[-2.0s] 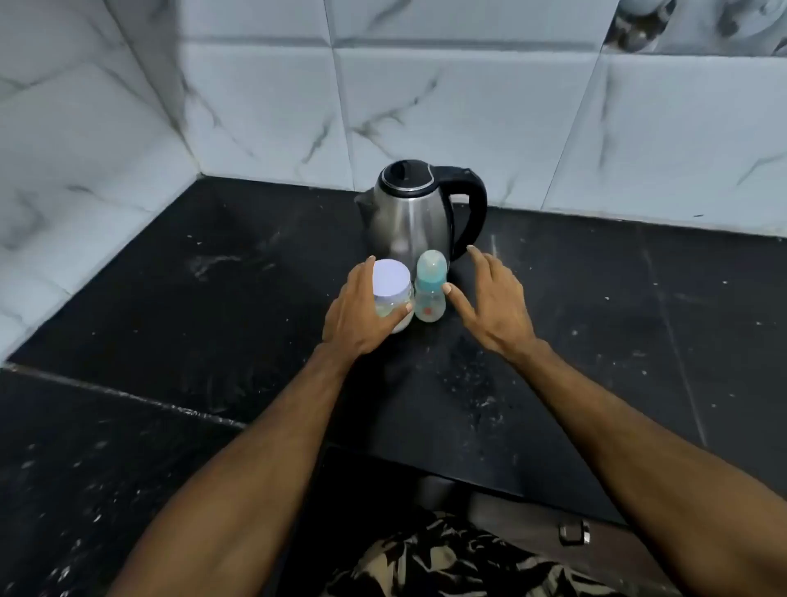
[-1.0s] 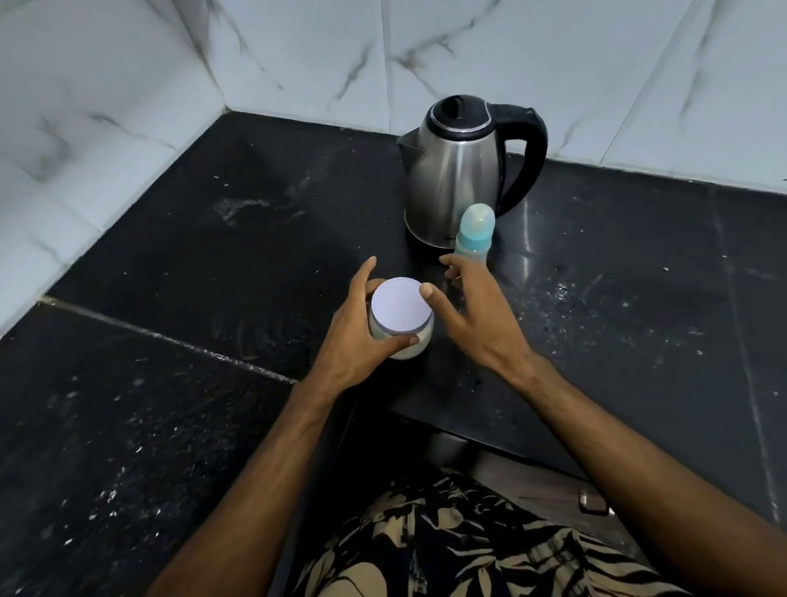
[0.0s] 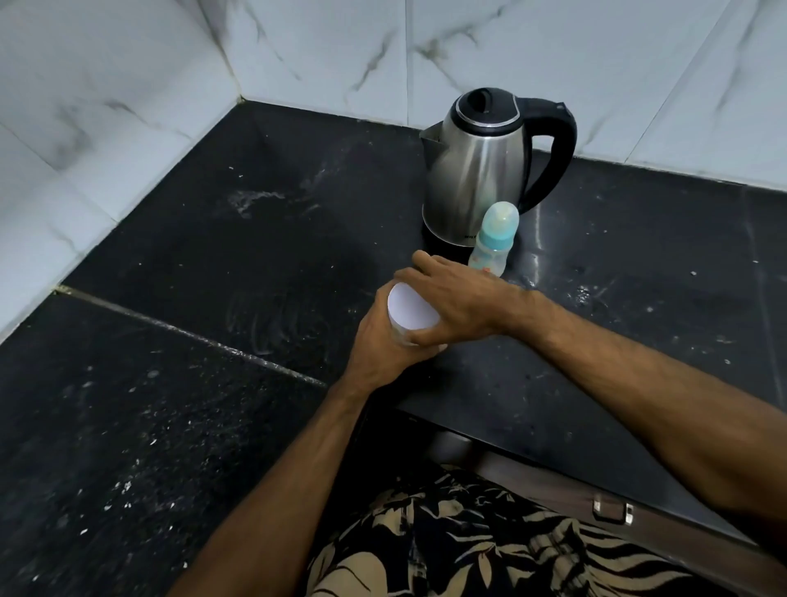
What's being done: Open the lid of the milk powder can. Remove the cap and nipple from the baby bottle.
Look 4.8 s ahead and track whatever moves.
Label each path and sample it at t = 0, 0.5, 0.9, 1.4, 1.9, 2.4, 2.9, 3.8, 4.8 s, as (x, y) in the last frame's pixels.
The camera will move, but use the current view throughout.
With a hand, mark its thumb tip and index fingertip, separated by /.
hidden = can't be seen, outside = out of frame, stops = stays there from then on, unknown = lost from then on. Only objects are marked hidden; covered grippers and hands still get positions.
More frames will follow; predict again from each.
clear milk powder jar: (409, 335) (410, 334) (412, 334) (418, 332) (411, 334) (419, 328) (419, 319) stops
lavender jar lid: (414, 306) (416, 308) (417, 306) (416, 302) (414, 307) (417, 286) (477, 362) (482, 377) (482, 377)
baby bottle body: (487, 261) (487, 261) (487, 261) (487, 261) (487, 261) (487, 261) (487, 261) (487, 261) (530, 292)
clear bottle cap: (500, 219) (500, 219) (500, 219) (500, 219) (500, 219) (500, 219) (500, 219) (500, 219) (561, 252)
bottle nipple with teal ring: (496, 238) (496, 238) (496, 238) (496, 238) (496, 238) (496, 238) (496, 238) (496, 238) (543, 271)
left hand: (446, 348)/(404, 280) (440, 346)/(408, 287) (443, 351)/(406, 285) (444, 349)/(403, 281) (445, 349)/(406, 280) (448, 344)/(431, 279) (442, 351)/(412, 289) (441, 299)/(405, 248) (557, 307)/(529, 254)
right hand: (402, 335)/(392, 275) (413, 341)/(385, 274) (418, 342)/(386, 266) (405, 329)/(400, 258) (413, 337)/(384, 267) (413, 317)/(386, 255) (473, 390)/(484, 342) (512, 298)/(535, 260) (539, 280)/(552, 240)

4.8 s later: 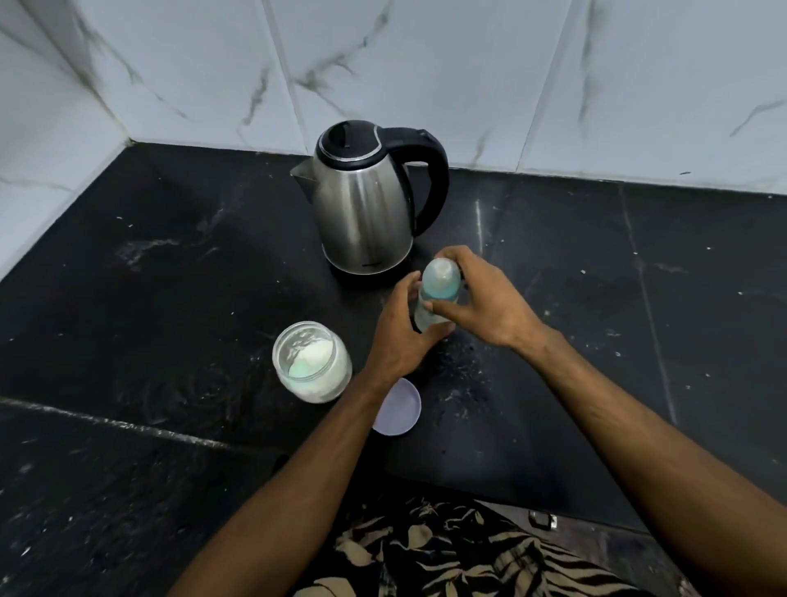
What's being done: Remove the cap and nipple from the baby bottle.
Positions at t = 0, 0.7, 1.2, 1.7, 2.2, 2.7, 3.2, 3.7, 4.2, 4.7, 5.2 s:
clear bottle cap: (441, 276) (445, 268) (522, 268) (531, 283) stops
left hand: (453, 327)/(422, 277) (457, 327)/(435, 294) (455, 332)/(435, 296) (454, 333)/(433, 294) (447, 323)/(430, 290) (451, 333)/(436, 293) stops
right hand: (427, 305)/(436, 263) (426, 291)/(440, 248) (503, 283)/(521, 255) (504, 289)/(535, 253) (411, 316)/(435, 286) (420, 319)/(426, 288) (419, 321)/(416, 268) (430, 326)/(417, 264) (420, 320)/(425, 261) (417, 316)/(429, 259) (423, 315)/(430, 265)

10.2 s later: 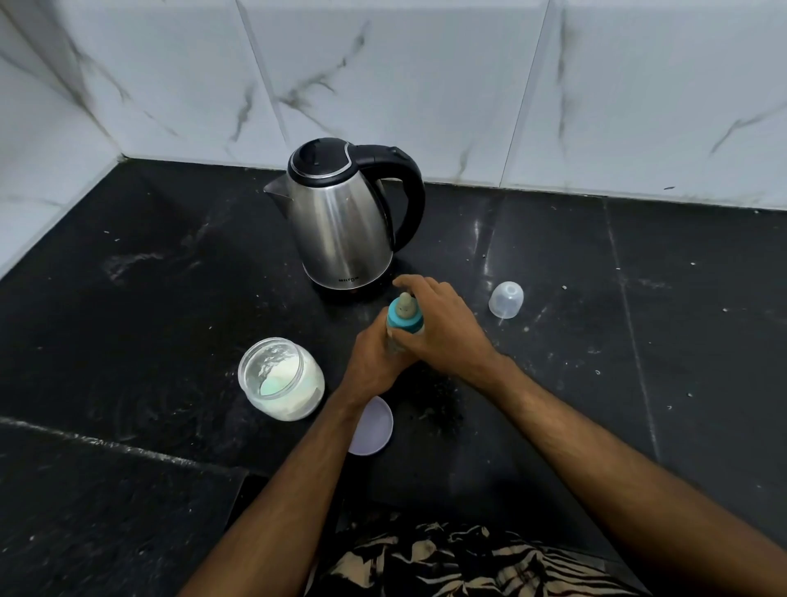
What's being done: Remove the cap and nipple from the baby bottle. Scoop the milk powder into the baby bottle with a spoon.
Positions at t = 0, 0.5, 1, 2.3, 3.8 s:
bottle nipple with teal ring: (405, 310) (431, 288) (517, 323) (507, 374) (507, 374)
left hand: (425, 347)/(408, 307) (423, 349)/(409, 310) (424, 349)/(408, 314) (406, 363)/(375, 317) (311, 416)/(266, 355)
right hand: (391, 332)/(395, 278) (417, 310)/(422, 268) (500, 342)/(497, 302) (481, 345)/(483, 328) (280, 381)/(280, 383)

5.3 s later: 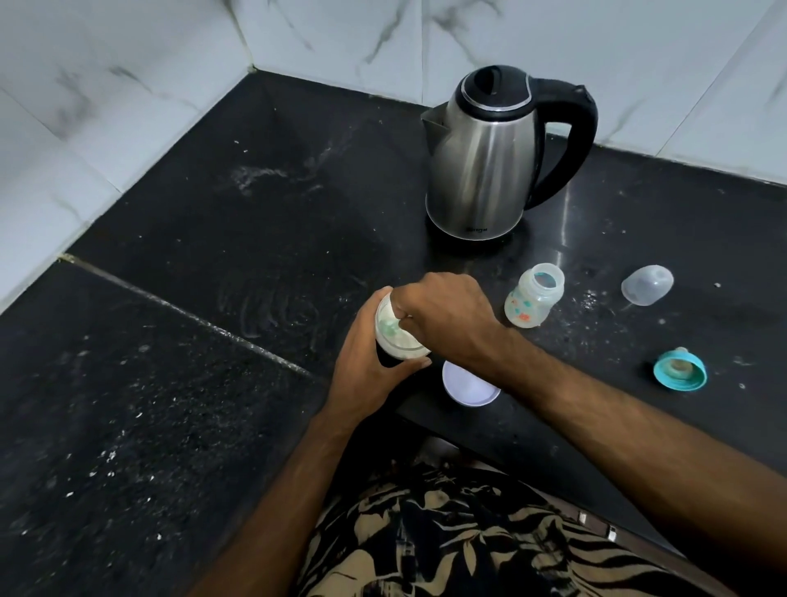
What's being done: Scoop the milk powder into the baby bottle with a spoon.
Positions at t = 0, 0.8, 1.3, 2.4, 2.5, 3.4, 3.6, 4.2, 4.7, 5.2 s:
clear milk powder jar: (398, 330) (408, 323) (401, 326) (405, 318) (405, 316) (404, 314) (404, 314) (404, 318) (400, 319) (403, 310)
mint green measuring scoop: (391, 327) (395, 319) (393, 316) (398, 310) (398, 306) (397, 304) (398, 301) (399, 308) (394, 313) (401, 299)
left hand: (430, 356)/(391, 292) (428, 358)/(396, 291) (428, 357)/(391, 289) (429, 353)/(390, 285) (429, 352)/(392, 285) (426, 349)/(395, 281) stops
right hand: (400, 302)/(398, 298) (413, 307)/(415, 306) (407, 287)/(407, 297) (415, 295)/(422, 292) (417, 291)/(425, 286) (412, 289)/(419, 284) (416, 285)/(428, 279) (401, 290)/(400, 287) (393, 304)/(394, 302) (421, 281)/(428, 274)

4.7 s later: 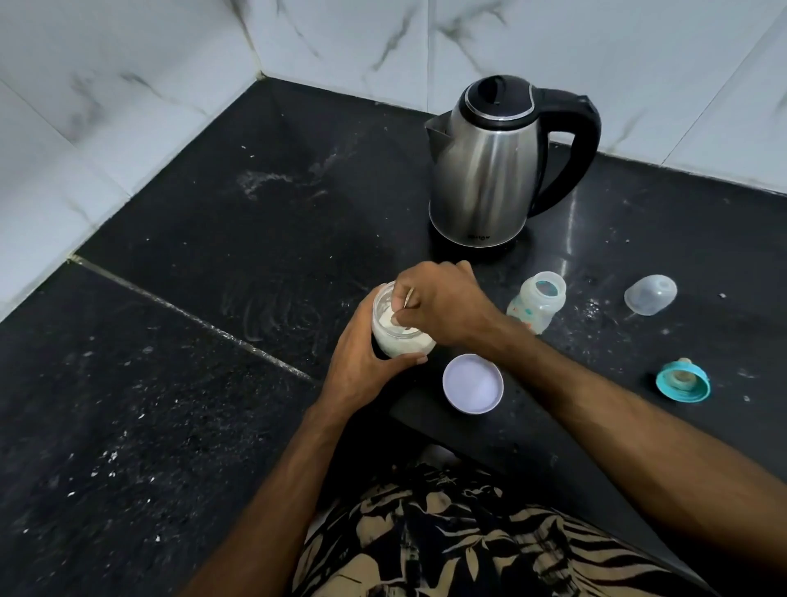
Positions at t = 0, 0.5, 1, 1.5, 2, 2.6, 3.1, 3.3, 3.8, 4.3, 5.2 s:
mint green measuring scoop: (395, 319) (402, 305) (401, 300) (396, 298) (396, 298) (396, 296) (396, 295) (397, 294) (427, 275) (523, 246) (575, 280)
left hand: (427, 357)/(396, 287) (423, 355)/(397, 281) (416, 351)/(398, 278) (415, 352)/(394, 277) (414, 353)/(395, 277) (414, 353)/(394, 278) (413, 353)/(393, 277) (414, 353)/(395, 278) (415, 317)/(371, 247) (496, 272)/(463, 209) (558, 321)/(524, 263)
right hand: (394, 310)/(395, 308) (423, 287)/(430, 281) (418, 287)/(427, 282) (412, 283)/(420, 278) (412, 280)/(420, 275) (412, 281)/(421, 274) (413, 279)/(420, 274) (417, 279)/(427, 273) (453, 264)/(465, 259) (565, 236)/(574, 233) (608, 270)/(619, 271)

